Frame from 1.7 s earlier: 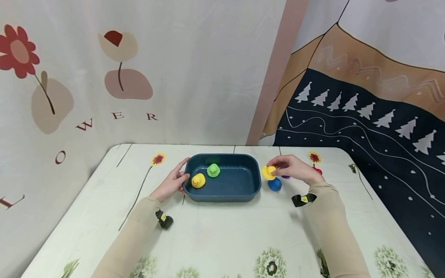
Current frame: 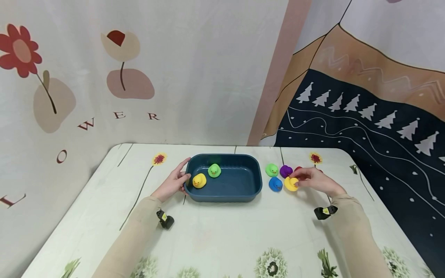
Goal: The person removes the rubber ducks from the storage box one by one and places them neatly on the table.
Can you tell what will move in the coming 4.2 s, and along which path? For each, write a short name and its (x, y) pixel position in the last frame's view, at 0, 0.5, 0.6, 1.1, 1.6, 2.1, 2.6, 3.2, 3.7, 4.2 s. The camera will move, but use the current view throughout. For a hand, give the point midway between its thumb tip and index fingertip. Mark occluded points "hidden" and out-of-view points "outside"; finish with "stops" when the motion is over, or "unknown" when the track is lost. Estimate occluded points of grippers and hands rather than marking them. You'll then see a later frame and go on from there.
right hand: (287, 181) (286, 183) (286, 184) (286, 184) (286, 179) (280, 174) (269, 170) (254, 169) (245, 168) (233, 166)

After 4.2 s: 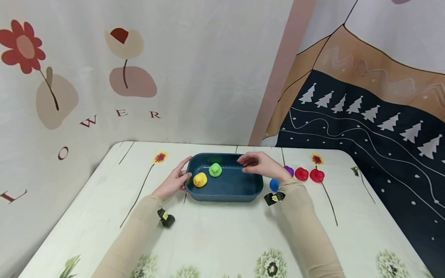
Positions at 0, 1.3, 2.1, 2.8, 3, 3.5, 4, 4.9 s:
green rubber duck: (215, 170) (215, 170) (215, 170) (214, 171) (214, 174) (215, 176) (220, 172) (230, 168)
right hand: (235, 166) (213, 158) (211, 164) (208, 171) (208, 173) (209, 175) (213, 170) (223, 165)

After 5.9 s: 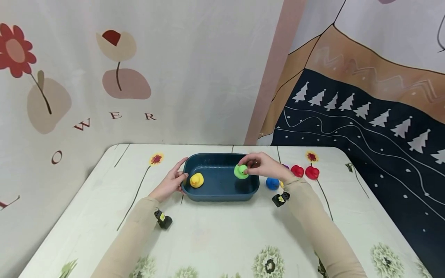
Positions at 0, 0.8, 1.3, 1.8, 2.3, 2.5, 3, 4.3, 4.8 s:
green rubber duck: (241, 171) (261, 171) (276, 172) (287, 177) (294, 179) (298, 179) (303, 181) (304, 184) (304, 185)
right hand: (236, 169) (257, 170) (271, 170) (282, 175) (290, 177) (294, 177) (300, 179) (300, 184) (303, 178)

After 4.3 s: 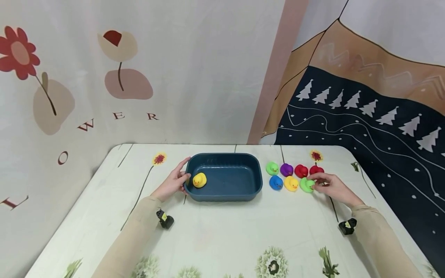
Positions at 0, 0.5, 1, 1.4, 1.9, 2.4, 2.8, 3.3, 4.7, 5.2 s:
right hand: (304, 183) (307, 178) (294, 179) (282, 179) (274, 179) (259, 175) (244, 174) (226, 179) (192, 180) (192, 179)

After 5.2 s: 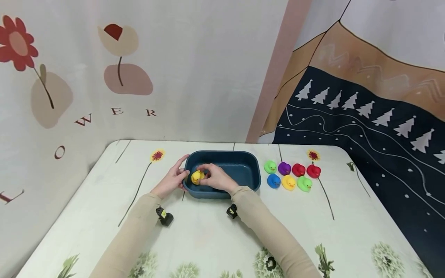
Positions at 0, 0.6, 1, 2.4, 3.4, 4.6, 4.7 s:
yellow rubber duck: (197, 177) (197, 181) (196, 182) (213, 177) (231, 175) (263, 171) (267, 172)
right hand: (191, 176) (190, 181) (191, 181) (208, 176) (226, 174) (259, 171) (263, 170)

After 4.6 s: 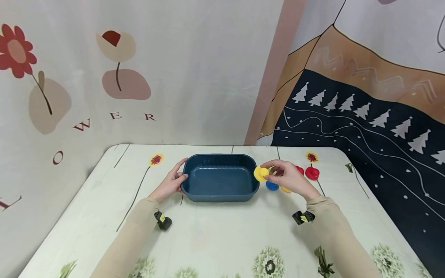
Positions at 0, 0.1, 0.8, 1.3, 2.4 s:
yellow rubber duck: (261, 174) (265, 174) (290, 180) (301, 184) (319, 187)
right hand: (257, 173) (261, 173) (286, 180) (298, 183) (316, 186)

